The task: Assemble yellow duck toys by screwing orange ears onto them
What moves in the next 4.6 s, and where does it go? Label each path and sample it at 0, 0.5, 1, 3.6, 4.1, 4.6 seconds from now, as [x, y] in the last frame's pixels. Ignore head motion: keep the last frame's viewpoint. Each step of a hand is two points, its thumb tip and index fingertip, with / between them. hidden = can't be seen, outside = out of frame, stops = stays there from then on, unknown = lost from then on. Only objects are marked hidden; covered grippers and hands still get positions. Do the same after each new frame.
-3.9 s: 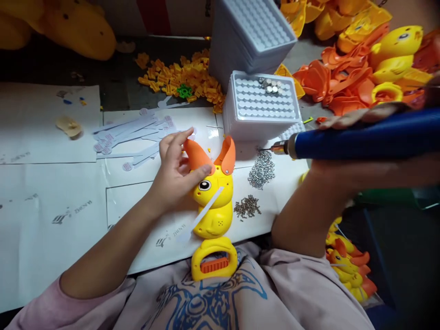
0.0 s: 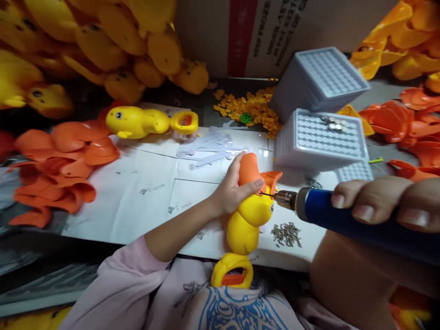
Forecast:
yellow duck toy with orange beak: [246, 220] [239, 213] [247, 213] [247, 218] stops
blue electric screwdriver: hidden hidden outside hidden hidden [414, 210]
left hand: [263, 181]/[244, 151] [243, 172]/[234, 150] [248, 171]/[239, 151] [249, 175]/[238, 152] [253, 178]/[238, 151] [253, 179]/[237, 151]

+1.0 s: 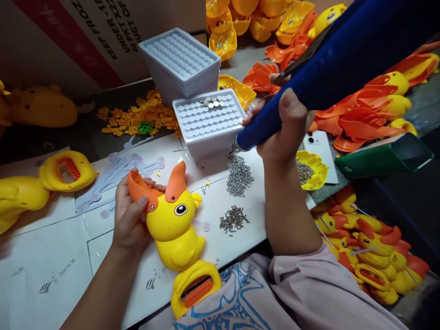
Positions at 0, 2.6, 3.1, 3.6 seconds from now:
blue electric screwdriver: [327, 78] hidden hidden [279, 161]
left hand: [149, 196]/[139, 174] [157, 197]/[143, 174] [163, 197]/[144, 172] [164, 198]/[144, 173]

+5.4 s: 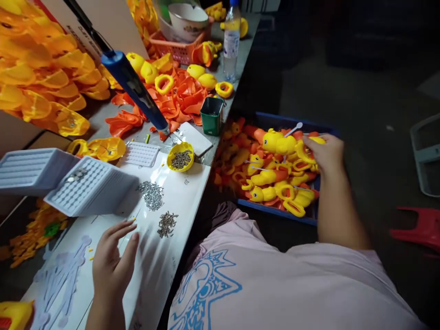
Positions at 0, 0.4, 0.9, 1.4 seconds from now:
yellow duck toy with orange beak: [283, 144] [254, 135] hidden hidden
left hand: [138, 234]/[136, 228] [146, 218]/[143, 201] [165, 218]/[159, 194] [170, 217]/[155, 195]
right hand: [302, 130]/[309, 137] [250, 130]/[258, 125] [177, 207]/[165, 197] [179, 208]/[168, 197]

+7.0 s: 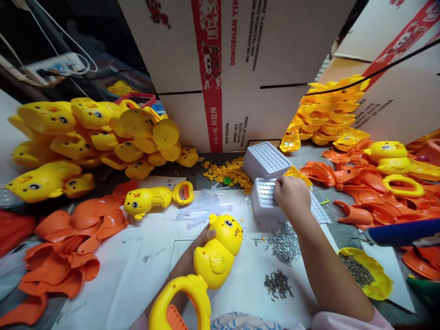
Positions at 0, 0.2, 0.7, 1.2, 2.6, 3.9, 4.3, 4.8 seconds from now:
yellow duck toy with ring handle: hidden [208, 262] [218, 267] [222, 265] [214, 263] [204, 178] [203, 180] [210, 262]
right hand: [276, 183]/[271, 189] [255, 201]/[253, 204] [240, 235]/[240, 235] [239, 231]/[239, 228] [239, 246]/[238, 220] [262, 226]/[250, 222] [255, 223]/[246, 224] [236, 232]/[232, 224]

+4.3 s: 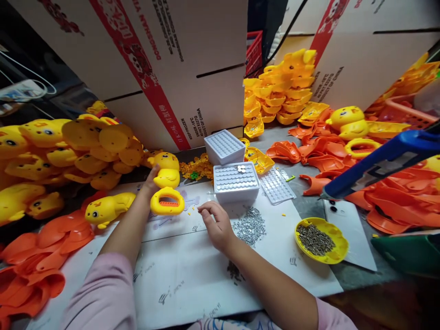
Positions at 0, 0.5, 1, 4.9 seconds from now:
yellow duck toy with ring handle: [167, 180] [156, 257] [173, 253] [159, 263]
left hand: [153, 159]/[172, 166] [132, 226]/[173, 206] [166, 227]/[182, 221] [157, 239]/[175, 231]
right hand: [203, 210]/[197, 213] [191, 224]/[186, 216] [197, 213]/[200, 206] [197, 213]/[202, 202]

